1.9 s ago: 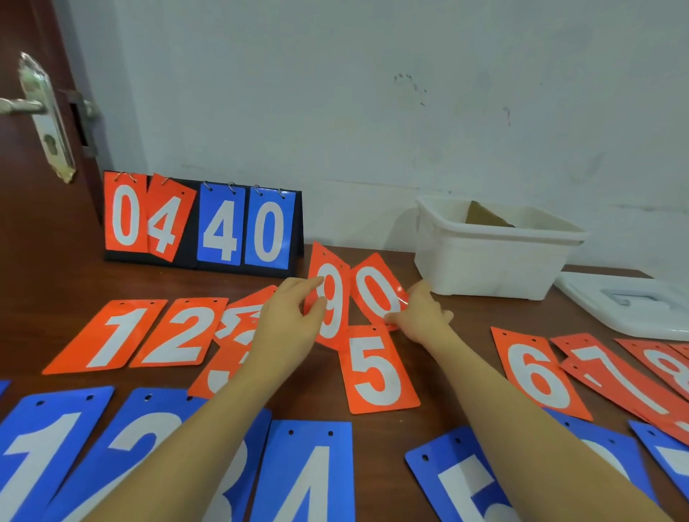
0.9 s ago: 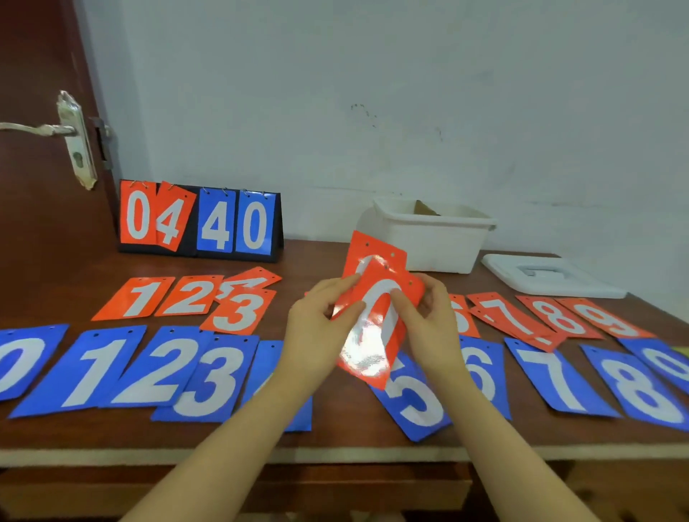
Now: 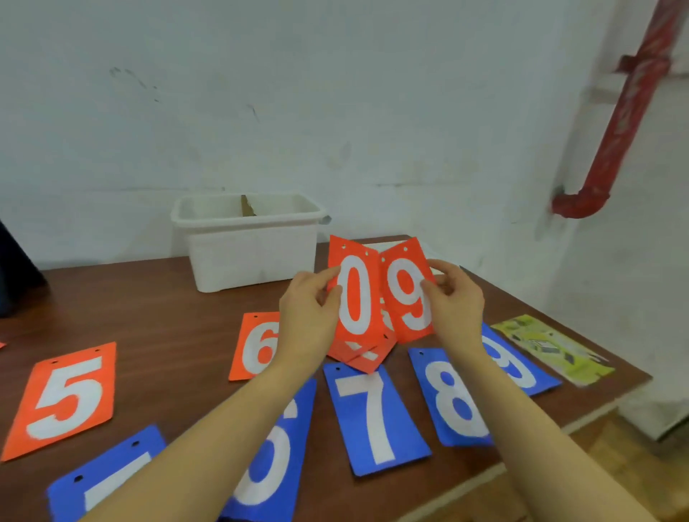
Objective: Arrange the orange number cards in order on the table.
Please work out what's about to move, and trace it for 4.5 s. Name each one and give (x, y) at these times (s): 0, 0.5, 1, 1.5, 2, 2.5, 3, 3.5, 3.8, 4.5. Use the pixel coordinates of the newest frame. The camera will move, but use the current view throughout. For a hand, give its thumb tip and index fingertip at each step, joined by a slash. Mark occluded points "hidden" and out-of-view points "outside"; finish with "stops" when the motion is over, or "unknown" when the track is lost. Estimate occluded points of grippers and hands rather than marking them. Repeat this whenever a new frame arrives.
orange 9 card: (408, 291) (420, 302) (429, 304) stops
orange 0 card: (354, 293) (356, 294) (234, 302) outside outside outside outside stops
orange 5 card: (65, 398) (65, 398) (65, 398) (65, 398) (65, 398) (65, 398) (65, 398) (65, 398) (63, 397) (101, 374)
left hand: (334, 282)/(338, 258) (352, 287)/(344, 260) (207, 311)/(202, 267) outside outside outside outside outside outside outside
right hand: (428, 280)/(426, 260) (438, 290)/(433, 285) (258, 305)/(252, 276) outside outside outside outside (1, 351)/outside (27, 384)/(32, 384) (75, 395)/(99, 366)

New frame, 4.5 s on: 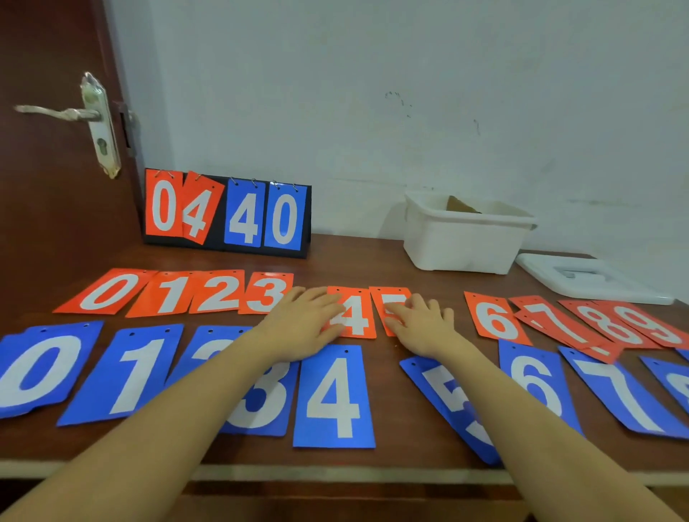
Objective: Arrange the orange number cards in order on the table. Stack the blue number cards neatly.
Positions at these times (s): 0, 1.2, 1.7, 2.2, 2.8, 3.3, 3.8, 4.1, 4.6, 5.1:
blue 0 cards: (39, 369) (32, 363) (21, 364) outside outside (22, 326) (29, 330) (13, 306) hidden hidden
blue 1 card: (129, 373) (129, 373) (129, 373) (129, 373) (129, 373) (129, 368) (129, 364) (90, 289) (97, 284) (109, 291)
blue 2 card: (205, 355) (205, 355) (205, 355) (205, 355) (205, 355) (205, 355) (205, 355) (205, 355) (195, 367) (208, 361)
left hand: (346, 323)/(349, 305) (26, 352)/(8, 324) outside/(11, 337) outside outside (23, 306)/(19, 294) (19, 319)/(20, 298) (9, 302)/(7, 275) (88, 280)/(97, 252) (101, 285)/(104, 267)
right hand: (386, 315)/(386, 302) (42, 335)/(89, 309) (29, 354)/(89, 315) (43, 329)/(38, 318) (18, 349)/(37, 330) (75, 300)/(106, 278) (153, 341)/(162, 324) (156, 260)/(152, 255) (202, 299)/(211, 292) (226, 307)/(215, 301)

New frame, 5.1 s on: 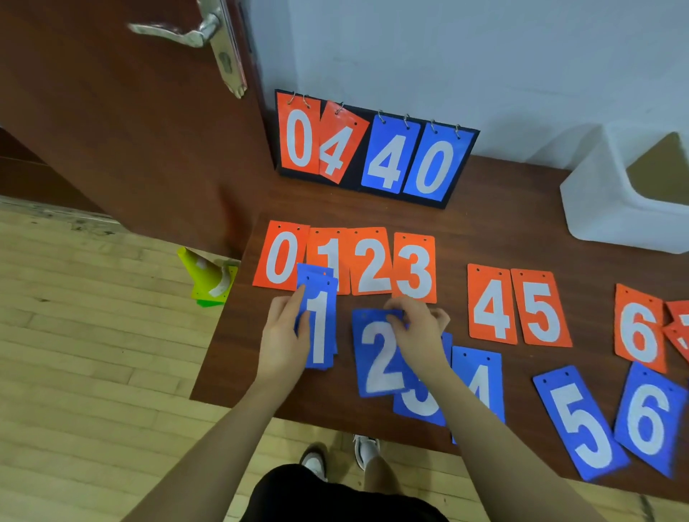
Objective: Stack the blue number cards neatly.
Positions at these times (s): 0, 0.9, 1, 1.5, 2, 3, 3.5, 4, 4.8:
blue 2 card: (380, 352) (362, 323) (357, 323) (348, 330) (342, 321) hidden hidden hidden hidden
blue 3 card: (420, 390) (420, 390) (421, 374) (414, 355) (385, 349) (458, 334) (483, 337) hidden hidden
blue 4 card: (479, 385) (479, 385) (479, 385) (479, 385) (479, 385) (472, 401) (521, 349) (504, 329) (494, 338)
blue 5 card: (580, 422) (580, 422) (580, 422) (580, 422) (580, 422) (580, 422) (580, 422) (580, 422) (546, 377)
left hand: (307, 310)/(298, 281) (352, 304)/(344, 269) (346, 304)/(339, 271) (341, 312)/(336, 280) (334, 304)/(329, 269) (430, 313)/(423, 286) (458, 316)/(458, 283) (482, 298)/(484, 265) (485, 314)/(477, 285)
right hand: (393, 315)/(384, 307) (401, 302)/(405, 279) (420, 329)/(426, 306) (422, 317)/(415, 309) (413, 298)/(414, 292) (484, 371)/(495, 354) (525, 314)/(530, 303) (522, 286)/(526, 279) (557, 358)/(563, 346)

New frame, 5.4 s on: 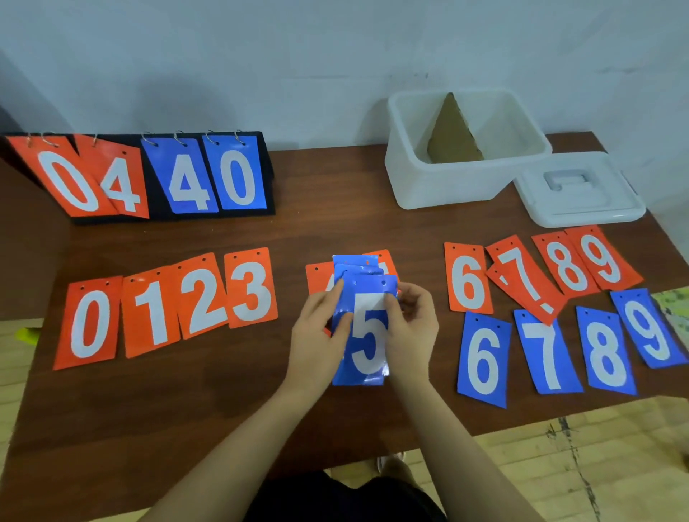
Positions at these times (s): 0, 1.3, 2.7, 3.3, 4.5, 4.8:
blue 6 card: (483, 360) (455, 319) hidden hidden hidden hidden
blue 7 card: (547, 352) (547, 352) (539, 305) (529, 320) hidden hidden
blue 8 card: (605, 350) (605, 350) (605, 350) (589, 340) (613, 305) (611, 307)
left hand: (345, 310)/(337, 272) (436, 298)/(418, 266) (521, 295)/(508, 263) (533, 298)/(510, 273) (599, 279)/(583, 250) (592, 285)/(573, 257)
right hand: (390, 292)/(398, 285) (468, 288)/(477, 281) (581, 294)/(594, 278) (589, 338)/(585, 321) (628, 292)/(632, 281) (638, 326)/(666, 322)

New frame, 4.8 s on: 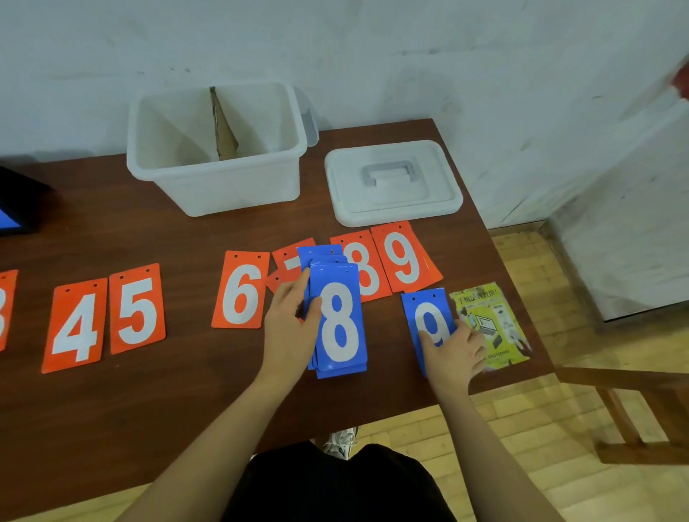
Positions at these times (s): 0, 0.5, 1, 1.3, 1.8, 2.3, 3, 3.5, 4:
blue 8 card: (338, 320) (347, 333) (350, 323) hidden hidden hidden hidden hidden hidden
blue 9 card: (430, 325) (420, 327) (387, 308) (331, 323) (201, 349) (173, 367) (173, 355) (175, 355) (188, 366)
left hand: (317, 296)/(303, 265) (329, 310)/(314, 282) (332, 297)/(318, 266) (311, 304)/(295, 266) (174, 359)/(183, 341) (149, 365)/(156, 349) (139, 360)/(141, 329) (136, 369)/(139, 337) (141, 375)/(154, 346)
right hand: (423, 331)/(458, 324) (414, 332)/(452, 321) (406, 306)/(422, 284) (345, 314)/(361, 293) (223, 333)/(218, 311) (188, 354)/(179, 351) (189, 343)/(183, 333) (179, 345)/(170, 336) (209, 341)/(203, 321)

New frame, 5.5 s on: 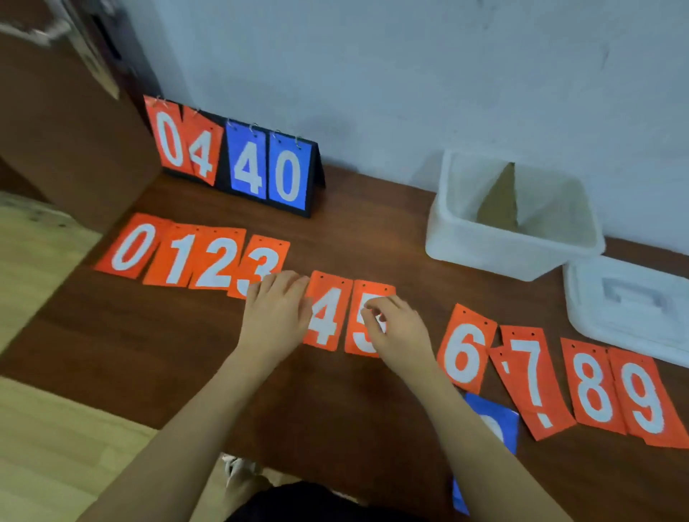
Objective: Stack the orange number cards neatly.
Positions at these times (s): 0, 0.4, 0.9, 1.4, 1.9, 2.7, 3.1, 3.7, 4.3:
orange 0 card: (134, 245) (121, 234) (123, 236) (103, 221) (105, 241) (107, 246) (107, 249) (123, 205) hidden
orange 1 card: (175, 256) (175, 256) (173, 251) (175, 252) (178, 253) (173, 258) (176, 256) (162, 227) (143, 242)
left hand: (303, 300)/(301, 282) (149, 257)/(148, 236) (118, 250)/(105, 222) (88, 229)/(95, 211) (97, 248)/(94, 222) (100, 253)/(92, 229) (101, 255)/(93, 235) (129, 220)/(125, 200) (127, 231)/(119, 205)
right hand: (365, 311)/(365, 309) (198, 261)/(205, 251) (139, 242)/(150, 221) (162, 241)/(196, 229) (160, 256)/(196, 234) (157, 259)/(183, 236) (159, 253)/(193, 239) (169, 217)/(175, 207) (197, 255)/(233, 242)

